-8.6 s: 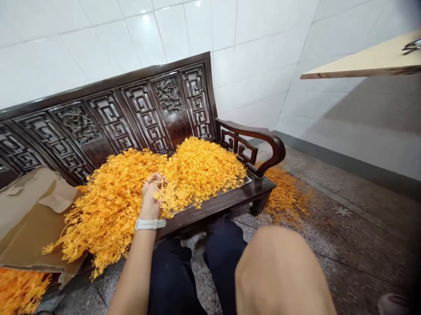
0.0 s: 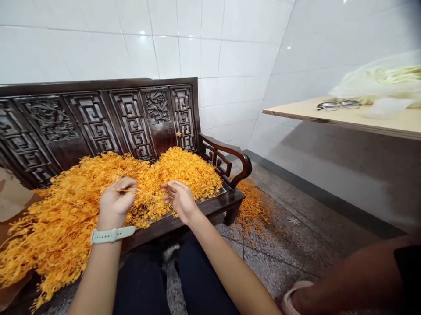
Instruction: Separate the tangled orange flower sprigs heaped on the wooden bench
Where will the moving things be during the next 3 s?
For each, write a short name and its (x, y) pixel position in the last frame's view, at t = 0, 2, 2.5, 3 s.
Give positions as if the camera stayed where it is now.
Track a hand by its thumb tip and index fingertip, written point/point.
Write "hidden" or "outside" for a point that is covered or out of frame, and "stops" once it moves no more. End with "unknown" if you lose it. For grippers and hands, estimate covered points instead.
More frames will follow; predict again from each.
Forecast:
orange flower sprig: (142, 192) (155, 193) (133, 186) (149, 177)
right hand: (170, 178)/(165, 183) (167, 196)/(167, 202) (163, 217)/(163, 206) (158, 197)/(159, 195)

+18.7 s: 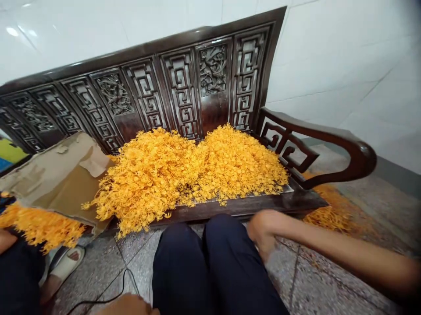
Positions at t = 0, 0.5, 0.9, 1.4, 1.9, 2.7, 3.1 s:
orange flower sprig: hidden hidden (165, 157) (178, 81) (218, 119) (241, 210) (259, 290)
right hand: (232, 232)/(237, 224) (166, 161)/(164, 157) (169, 158)/(169, 154) (178, 64)/(181, 75) (219, 94)/(224, 110) (246, 224)/(242, 223) (245, 281)/(250, 278)

